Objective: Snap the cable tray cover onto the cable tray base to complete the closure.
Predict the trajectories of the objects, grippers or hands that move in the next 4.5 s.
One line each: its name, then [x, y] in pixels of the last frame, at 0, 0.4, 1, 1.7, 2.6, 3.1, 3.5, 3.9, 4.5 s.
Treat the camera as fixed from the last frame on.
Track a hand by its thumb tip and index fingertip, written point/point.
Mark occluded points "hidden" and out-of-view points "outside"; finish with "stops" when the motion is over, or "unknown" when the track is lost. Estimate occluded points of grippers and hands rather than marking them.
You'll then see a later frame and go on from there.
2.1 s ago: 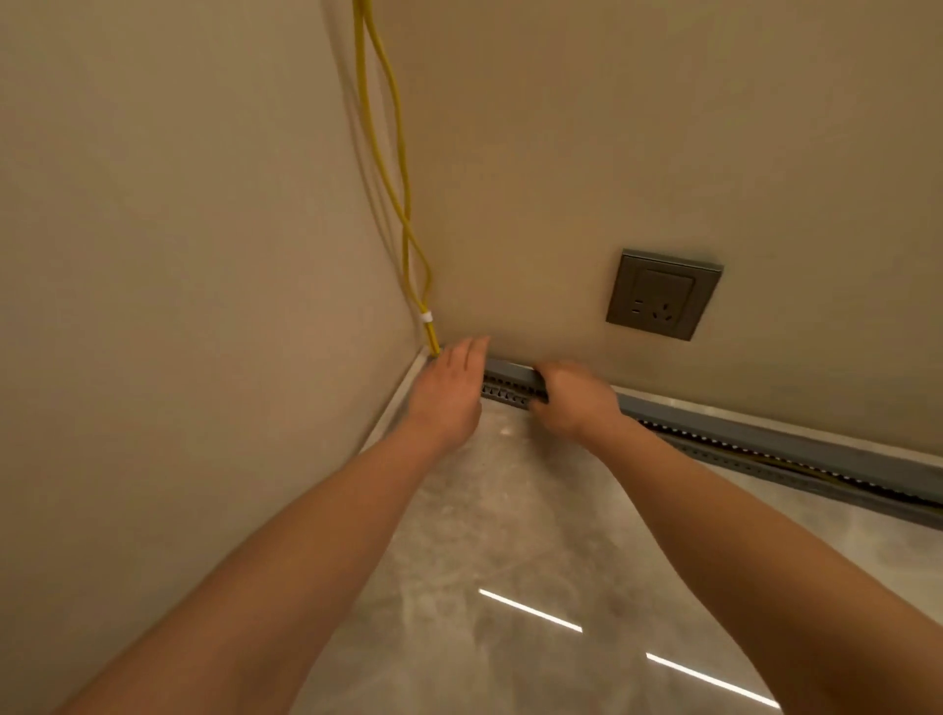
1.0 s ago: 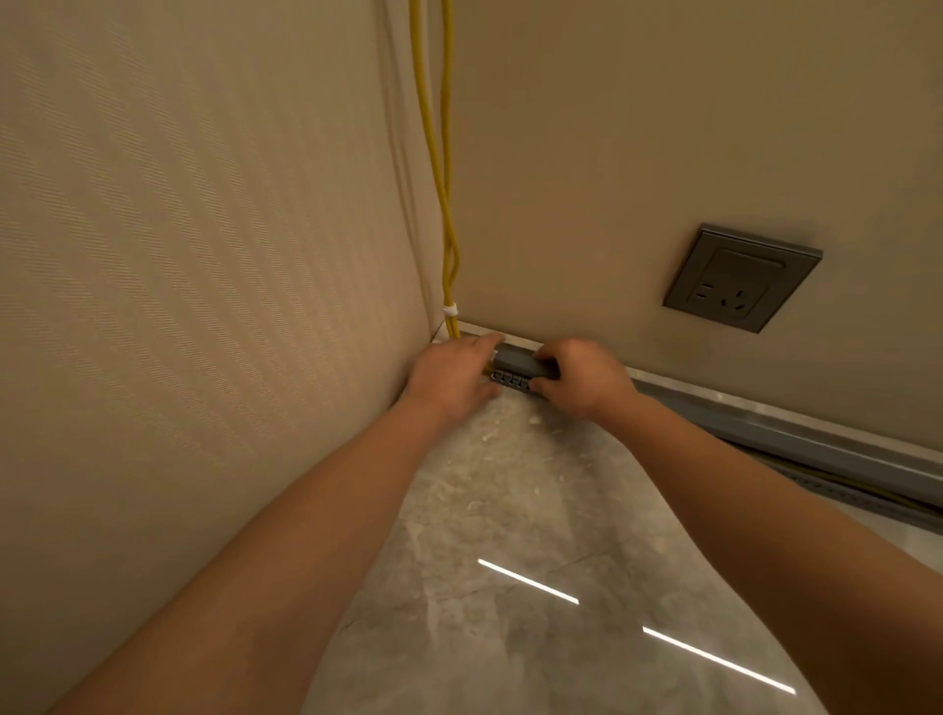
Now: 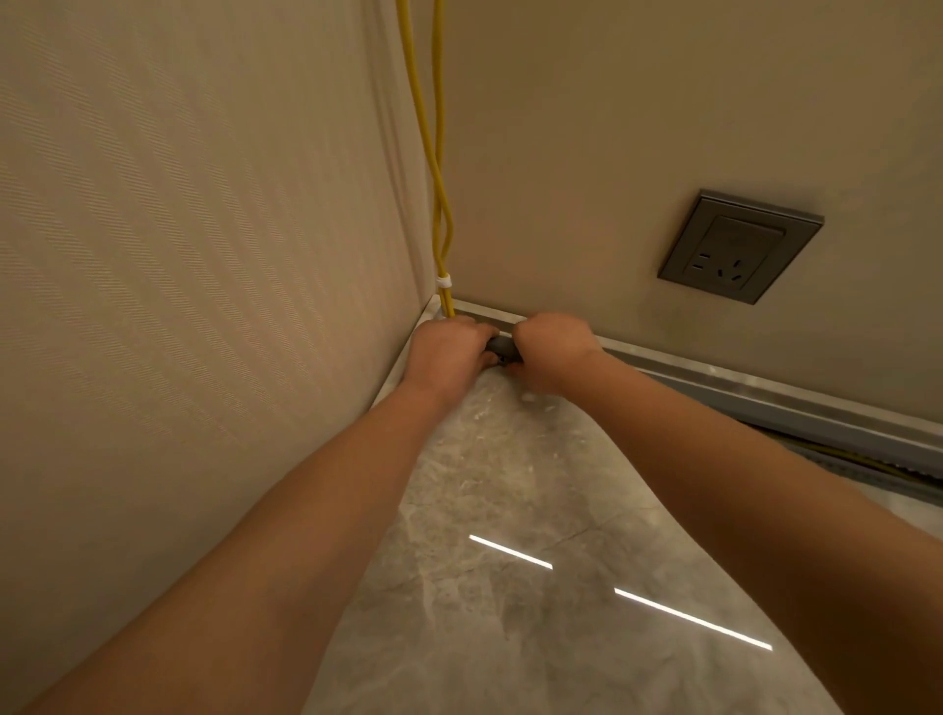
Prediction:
gray cable tray cover: [693, 392] [720, 396] [704, 407] [702, 407] [655, 400] [817, 451] [811, 449] [828, 459] [886, 469]
gray slotted cable tray base: [810, 454] [593, 394] [704, 425] [717, 430] [649, 417] [853, 478] [884, 495] [913, 505] [686, 433]
left hand: [495, 348]/[495, 329] [497, 368]/[499, 333] [498, 366]/[492, 345] [498, 363]/[486, 350] [493, 365]/[480, 356] [569, 395]/[571, 369] [582, 406]/[575, 379] [583, 403]/[580, 376] [582, 404]/[583, 373]
right hand: [513, 354]/[526, 349] [503, 362]/[528, 364] [513, 360]/[518, 357] [516, 364]/[522, 368] [562, 410]/[567, 379] [611, 415]/[623, 394] [605, 422]/[615, 395] [609, 421]/[613, 399] [604, 411]/[611, 396]

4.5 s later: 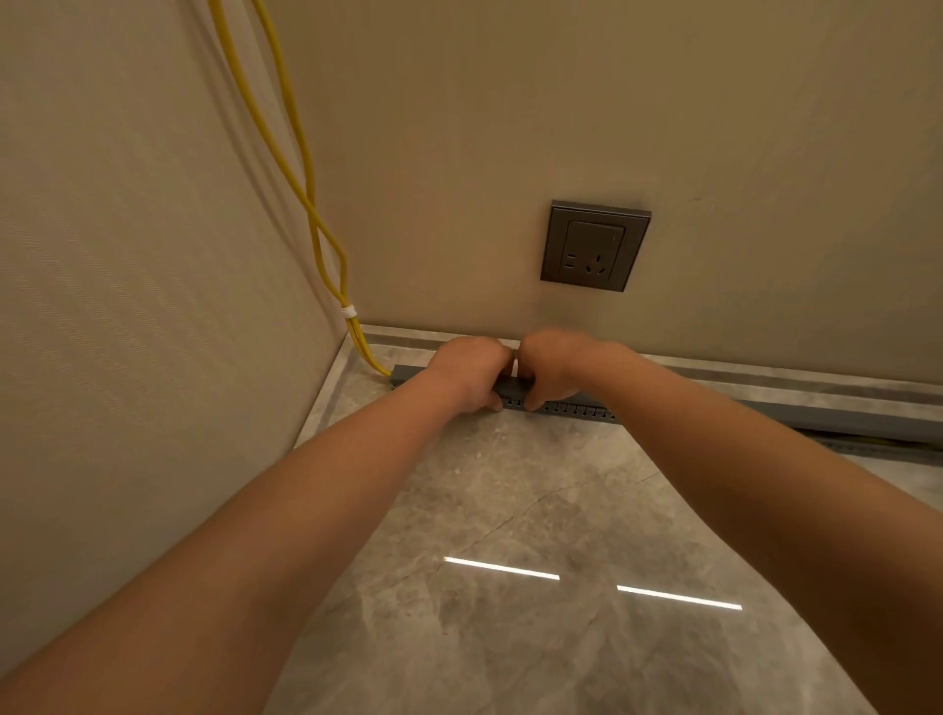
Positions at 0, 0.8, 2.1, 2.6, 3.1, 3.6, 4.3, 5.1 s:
gray cable tray cover: [751, 413] [683, 412] [850, 434] [851, 437] [842, 436] [836, 439] [835, 431] [788, 387]
gray slotted cable tray base: [594, 413] [691, 433] [851, 453] [851, 456] [842, 455] [861, 458] [836, 449] [789, 405]
left hand: [501, 402]/[499, 374] [499, 398]/[501, 378] [848, 438]/[807, 409] [837, 447]/[799, 415] [840, 446]/[805, 418] [837, 445]/[801, 420] [826, 439]/[791, 410] [764, 392]/[738, 358]
right hand: [520, 405]/[527, 390] [528, 396]/[533, 395] [894, 445]/[880, 441] [899, 457]/[892, 454] [872, 441]/[870, 443] [850, 448]/[872, 452] [871, 447]/[849, 425] [858, 401]/[837, 384]

